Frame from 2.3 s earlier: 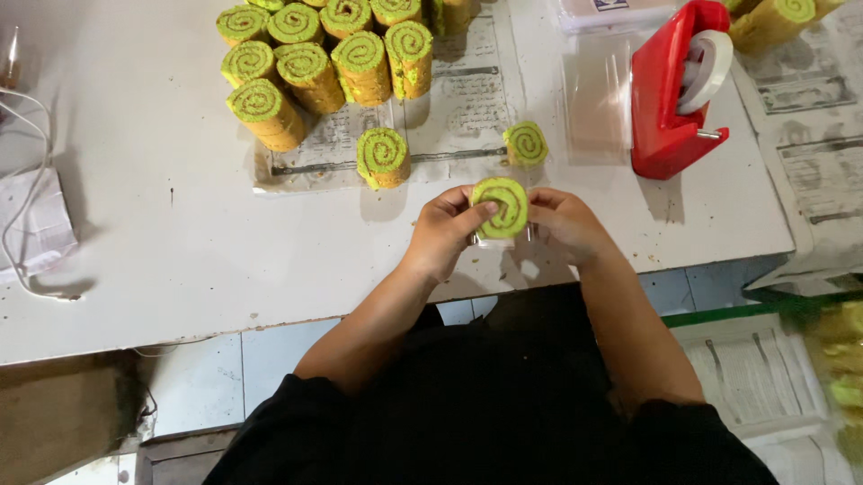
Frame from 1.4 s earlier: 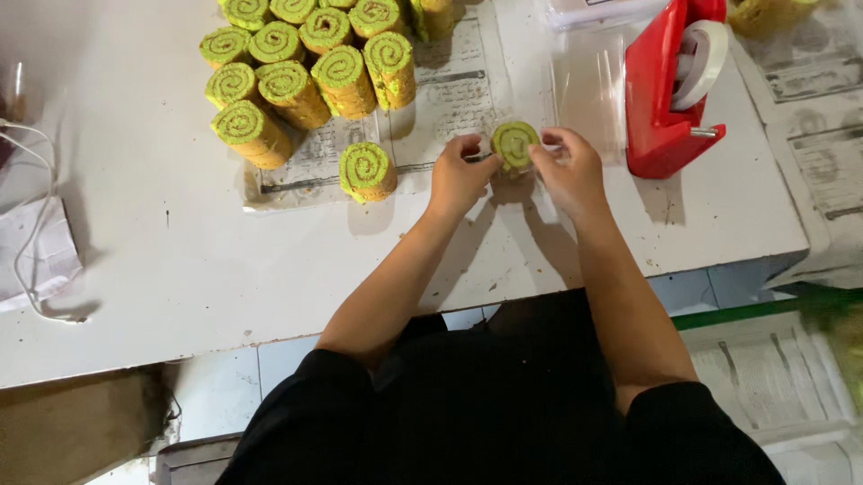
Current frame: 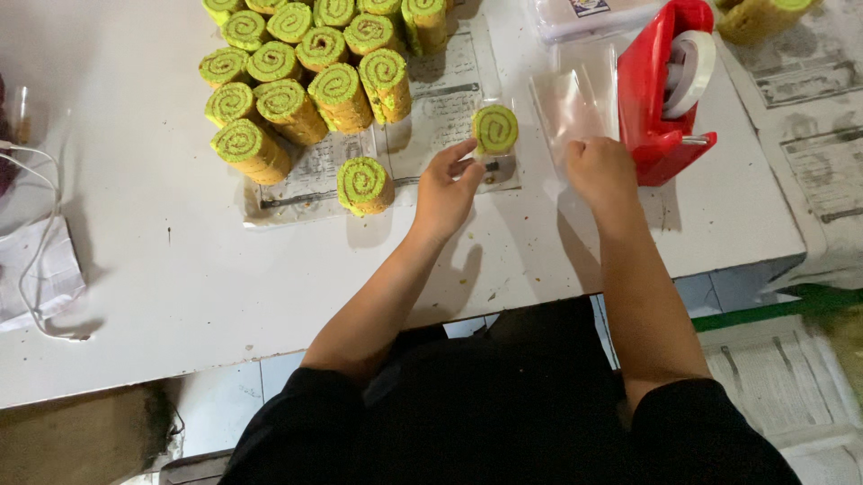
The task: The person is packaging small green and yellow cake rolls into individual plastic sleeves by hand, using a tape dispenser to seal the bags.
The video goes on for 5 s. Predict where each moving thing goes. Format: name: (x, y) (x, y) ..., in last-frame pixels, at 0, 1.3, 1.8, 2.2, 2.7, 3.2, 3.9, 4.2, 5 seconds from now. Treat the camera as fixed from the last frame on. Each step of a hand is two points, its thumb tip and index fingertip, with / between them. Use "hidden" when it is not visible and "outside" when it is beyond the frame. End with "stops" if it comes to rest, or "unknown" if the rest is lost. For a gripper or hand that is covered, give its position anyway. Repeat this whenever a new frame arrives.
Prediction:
green cake roll slice: (363, 182) (363, 182) (359, 180) (376, 169) (376, 219) (385, 221) (403, 236) (395, 239) (404, 234)
clear plastic sleeve: (572, 119) (461, 211) (311, 251) (313, 244) (360, 235) (368, 236) (391, 247) (385, 254) (399, 249)
left hand: (478, 168)/(471, 141) (452, 195)/(451, 173) (295, 237)/(288, 200) (292, 230)/(289, 193) (338, 231)/(351, 192) (368, 234)/(359, 197) (383, 243)/(382, 206) (367, 244)/(381, 206) (401, 241)/(387, 200)
right hand: (576, 142)/(582, 156) (448, 220)/(455, 218) (388, 200)/(332, 158) (372, 205)/(356, 134) (364, 249)/(353, 185) (373, 253)/(366, 189) (405, 211)/(399, 206) (418, 238)/(398, 236) (396, 265)/(396, 216)

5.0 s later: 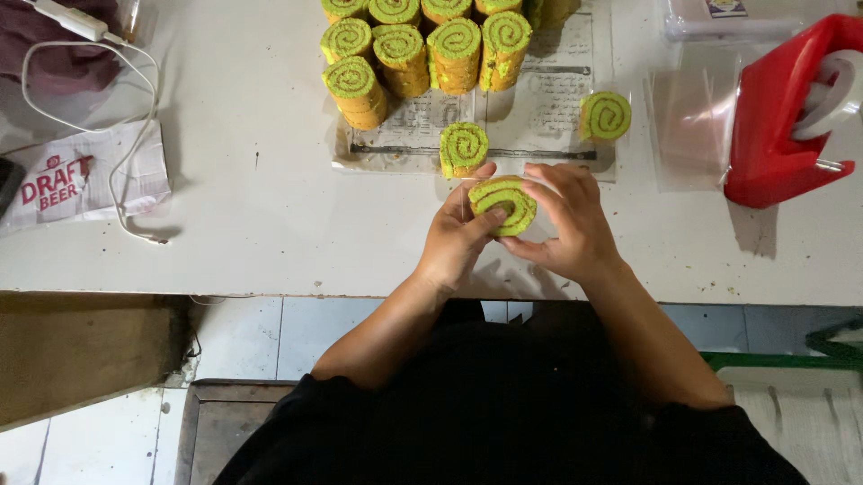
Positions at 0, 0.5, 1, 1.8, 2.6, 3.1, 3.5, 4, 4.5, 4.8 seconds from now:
green cake roll slice: (503, 206) (500, 201) (489, 194) (511, 206) (579, 210) (672, 200) (669, 198) (661, 196) (626, 211) (612, 222)
clear plastic sleeve: (502, 218) (500, 216) (488, 210) (511, 210) (581, 212) (675, 201) (672, 199) (664, 196) (627, 212) (613, 223)
left hand: (501, 212)/(491, 169) (496, 198)/(498, 181) (485, 186)/(487, 173) (509, 205)/(513, 184) (572, 211)/(565, 196) (659, 197)/(650, 185) (654, 197)/(648, 182) (649, 199)/(642, 182) (613, 211)/(605, 189) (605, 222)/(602, 200)
right hand: (500, 234)/(521, 183) (498, 224)/(506, 200) (544, 225)/(525, 223) (528, 214)/(544, 214) (593, 219)/(629, 194) (862, 140)/(835, 158) (834, 179)/(824, 192) (724, 209)/(706, 220) (657, 223)/(678, 237) (636, 208)/(664, 225)

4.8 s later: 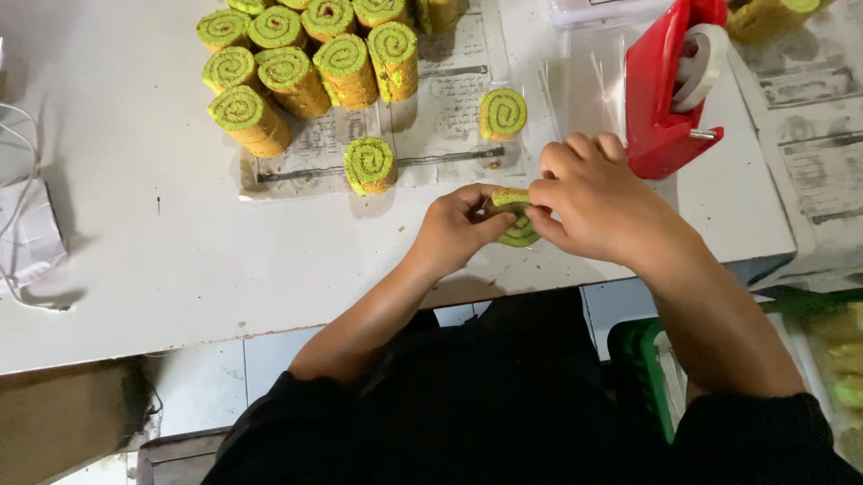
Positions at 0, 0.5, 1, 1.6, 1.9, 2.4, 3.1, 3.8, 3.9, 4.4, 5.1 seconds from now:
green cake roll slice: (515, 218) (518, 232) (508, 226) (508, 116) (508, 108) (511, 101) (505, 94) stops
green cake roll slice: (369, 163) (369, 163) (369, 163) (369, 163) (369, 163) (369, 163) (369, 163) (369, 163) (369, 163) (374, 164) (401, 172)
clear plastic sleeve: (515, 220) (518, 233) (508, 227) (508, 116) (508, 108) (511, 101) (505, 94) stops
clear plastic sleeve: hidden hidden hidden hidden hidden hidden (585, 100) (421, 212) (367, 206) (308, 243) (337, 233)
left hand: (513, 219)/(510, 197) (512, 233)/(510, 210) (507, 226)/(503, 204) (488, 114)/(466, 98) (486, 103)/(476, 92) (488, 97)/(473, 87) (486, 105)/(475, 91) (408, 192)/(421, 173) (353, 204)/(367, 187) (303, 231)/(296, 193) (318, 215)/(333, 185)
right hand: (534, 202)/(561, 215) (549, 215)/(574, 209) (521, 219)/(524, 207) (522, 118)/(542, 116) (521, 113)/(536, 112) (524, 108)/(538, 103) (583, 138)/(589, 141) (456, 195)/(449, 195) (433, 183)/(425, 170) (397, 185)/(358, 137) (393, 209)/(399, 142)

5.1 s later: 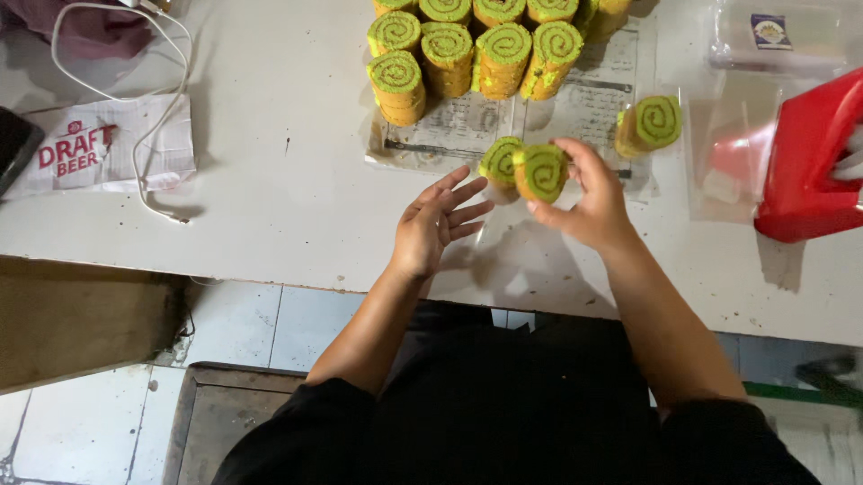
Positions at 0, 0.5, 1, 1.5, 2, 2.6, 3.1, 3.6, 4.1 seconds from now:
green cake roll slice: (541, 172) (516, 208) (534, 232) (545, 237) (540, 237) (546, 235) (544, 231) (543, 226) (528, 216)
clear plastic sleeve: (458, 216) (503, 215) (523, 240) (542, 246) (538, 250) (545, 249) (544, 246) (543, 240) (525, 228)
left hand: (447, 194)/(466, 168) (487, 215)/(499, 190) (521, 234)/(526, 211) (515, 222)/(537, 207) (539, 228)/(539, 207) (538, 232)/(538, 203) (539, 229)/(538, 205) (543, 231)/(539, 211) (535, 218)/(532, 201)
right hand: (525, 206)/(554, 142) (513, 227)/(537, 178) (577, 187)/(576, 171) (587, 248)/(567, 240) (545, 272)/(593, 200) (545, 259)/(590, 199) (544, 253)/(551, 237) (547, 249)/(551, 237) (570, 257)/(579, 245)

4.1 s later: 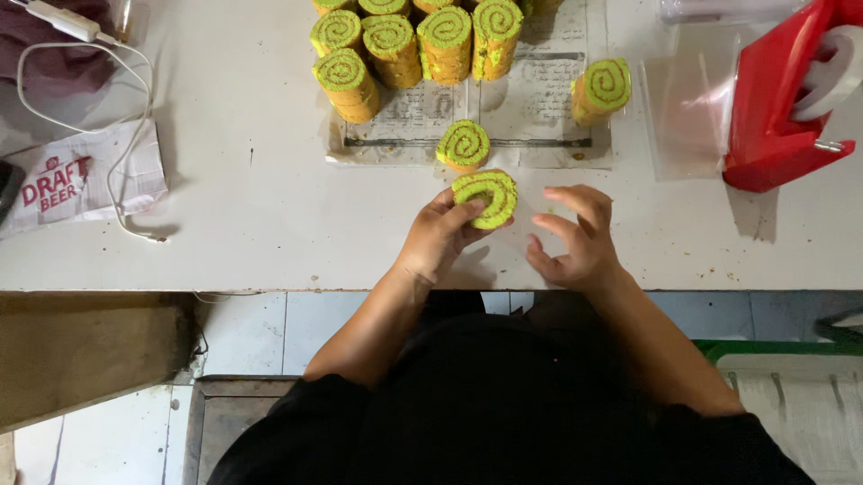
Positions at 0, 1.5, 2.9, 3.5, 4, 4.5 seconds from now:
green cake roll slice: (485, 198) (522, 202) (641, 219) (685, 222) (690, 222) (690, 217)
clear plastic sleeve: (483, 210) (521, 205) (643, 211) (688, 216) stops
left hand: (488, 198)/(488, 182) (509, 216)/(504, 181) (650, 223)/(641, 198) (710, 227)/(691, 203) (708, 226)/(688, 204) (699, 217)/(679, 204)
right hand: (527, 233)/(532, 219) (538, 209)/(567, 187) (649, 230)/(658, 219) (710, 229)/(706, 225) (705, 229)/(708, 225) (704, 224)/(709, 217)

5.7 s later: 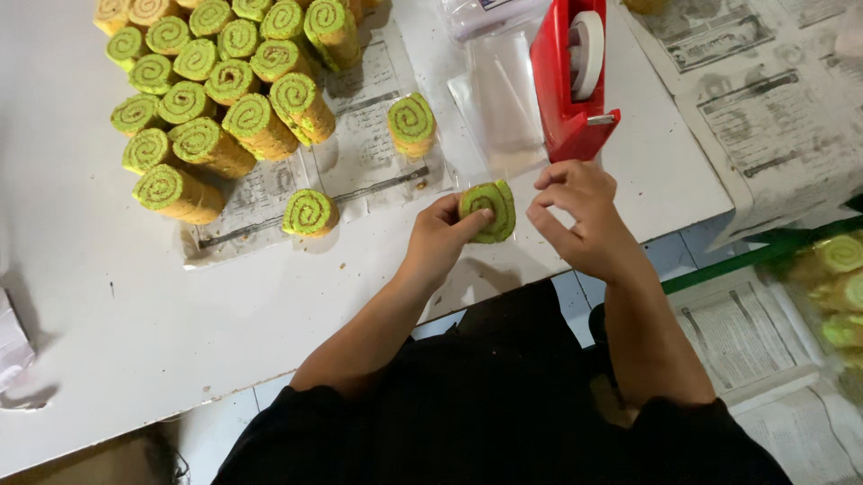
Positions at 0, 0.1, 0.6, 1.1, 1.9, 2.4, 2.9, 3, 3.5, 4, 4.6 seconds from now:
green cake roll slice: (487, 212) (483, 213) (463, 222) (443, 230) (408, 144) (404, 104) stops
clear plastic sleeve: (485, 206) (482, 207) (463, 216) (443, 229) (408, 144) (404, 104) stops
clear plastic sleeve: hidden hidden hidden hidden hidden hidden (491, 97) (495, 99) (499, 102) (492, 116) (349, 288)
left hand: (491, 211)/(484, 200) (488, 213)/(481, 201) (467, 228)/(459, 216) (438, 235)/(434, 219) (400, 162)/(386, 148) (385, 120)/(378, 104) (367, 133)/(372, 119) (382, 165)/(381, 148) (394, 243)/(397, 227) (384, 243)/(388, 231) (353, 269)/(342, 250)
right hand: (529, 206)/(539, 218) (505, 213)/(520, 222) (469, 212)/(511, 221) (491, 205)/(477, 221) (417, 146)/(434, 139) (426, 105)/(430, 97) (496, 134)/(515, 129) (505, 147)/(515, 143) (511, 138)/(524, 137) (507, 152)/(512, 152) (349, 275)/(358, 267)

